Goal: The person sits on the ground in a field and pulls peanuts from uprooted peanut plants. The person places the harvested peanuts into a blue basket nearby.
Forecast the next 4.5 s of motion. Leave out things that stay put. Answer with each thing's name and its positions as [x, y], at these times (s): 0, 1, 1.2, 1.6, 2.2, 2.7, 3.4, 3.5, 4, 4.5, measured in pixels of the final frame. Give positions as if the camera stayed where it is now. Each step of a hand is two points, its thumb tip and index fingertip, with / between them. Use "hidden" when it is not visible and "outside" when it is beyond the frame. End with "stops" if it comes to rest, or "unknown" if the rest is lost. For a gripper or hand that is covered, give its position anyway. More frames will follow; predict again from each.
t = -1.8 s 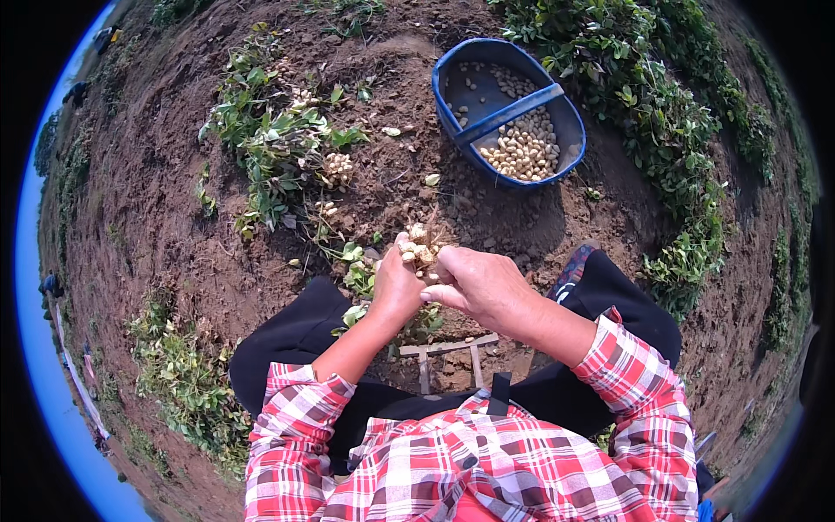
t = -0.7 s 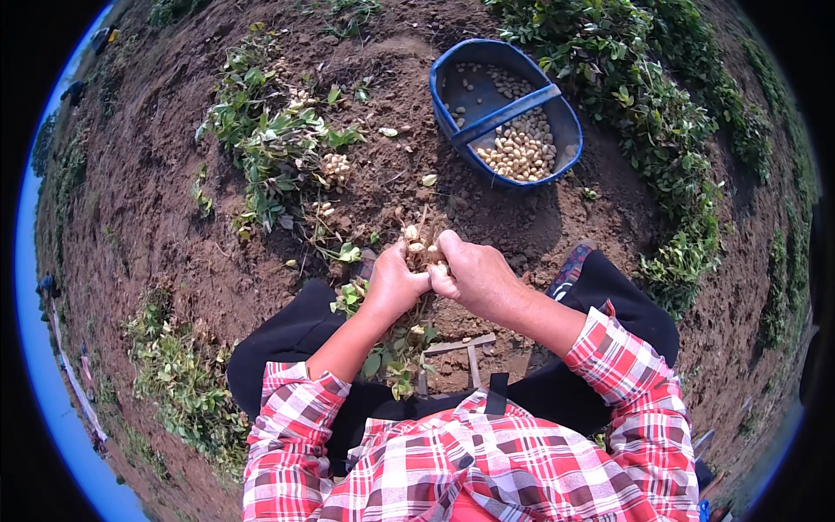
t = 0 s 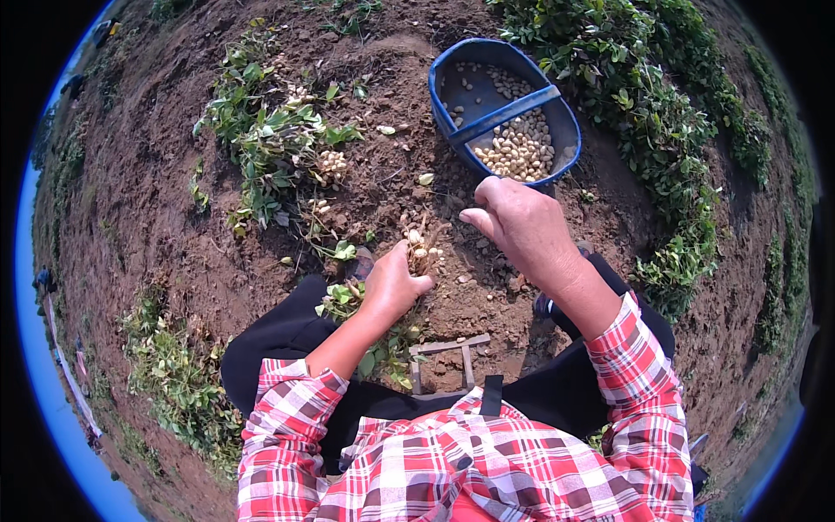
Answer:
uprooted peanut plant: [391, 298] [392, 293] [382, 288] [385, 273] [438, 294] [276, 257] hidden hidden hidden hidden
uprooted peanut plant with large pod cluster: [295, 155] [295, 155] [295, 155] [295, 155] [295, 155] [295, 155] [295, 155] [295, 155] [281, 161] [316, 234]
left hand: [431, 277]/[416, 253] [437, 282]/[417, 259] [426, 280]/[411, 256] [424, 287]/[424, 258] [423, 291]/[436, 252] [215, 228]/[220, 194] [317, 229]/[319, 213] [332, 191]/[336, 178] [287, 187]/[289, 164] [306, 224]/[298, 190]
right hand: [472, 222]/[485, 201] [434, 275]/[444, 252] [428, 284]/[432, 270] [442, 267]/[451, 255] [505, 163]/[513, 133] [474, 208]/[474, 183] [471, 234]/[466, 210] [477, 237]/[471, 213] [467, 246]/[469, 229] [407, 253]/[414, 190]

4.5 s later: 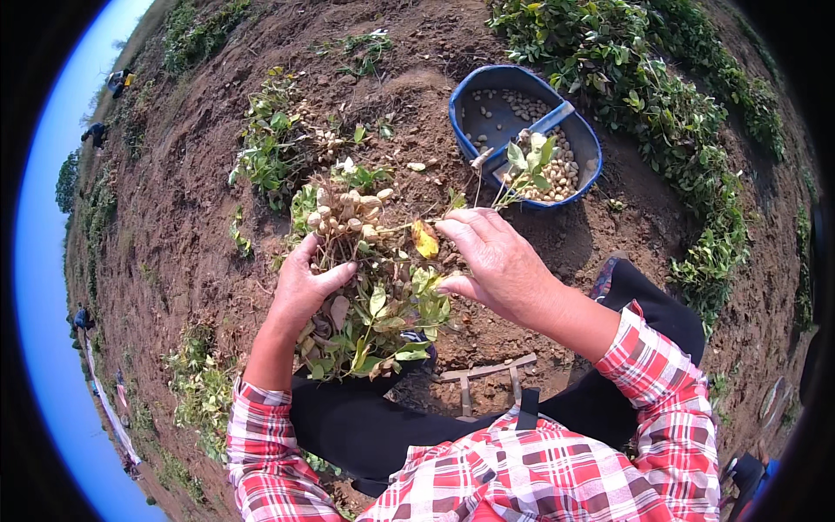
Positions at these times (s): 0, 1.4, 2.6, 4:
uprooted peanut plant with large pod cluster: [363, 274] [440, 293] [458, 311] [468, 319]
left hand: [353, 265]/[341, 235] [458, 276]/[445, 248] [459, 291]/[459, 268] [465, 298]/[467, 282]
right hand: [449, 285]/[451, 228] [461, 337]/[475, 304] [480, 288]/[486, 273] [487, 280]/[507, 280]

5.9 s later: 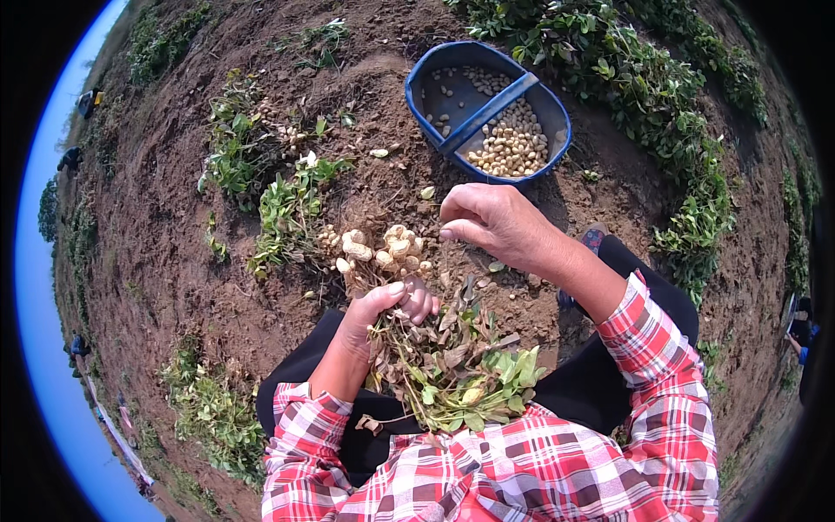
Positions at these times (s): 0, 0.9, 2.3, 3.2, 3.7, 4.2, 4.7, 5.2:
left hand: [396, 285]/[399, 308] [404, 295]/[416, 314] [398, 311]/[421, 301] [435, 287]/[428, 266] [445, 298]/[437, 275] [435, 282]/[434, 266] [433, 276]/[431, 265] [436, 283]/[434, 270]
right hand: [451, 230]/[457, 210] [437, 306]/[435, 327] [459, 289]/[476, 295] [439, 304]/[452, 289] [500, 182]/[502, 154] [440, 303]/[444, 286] [450, 339]/[440, 327] [433, 323]/[438, 303]

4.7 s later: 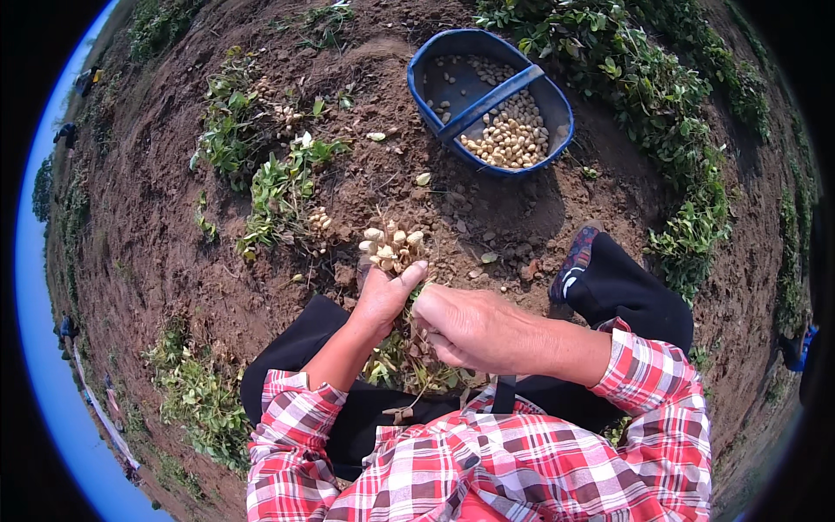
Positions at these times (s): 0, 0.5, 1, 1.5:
left hand: [424, 264]/[422, 253] [427, 272]/[426, 258] [437, 279]/[434, 265] [422, 263]/[418, 243]
right hand: [441, 330]/[432, 317] [424, 312]/[430, 292] [421, 294]/[430, 265] [477, 187]/[487, 135]

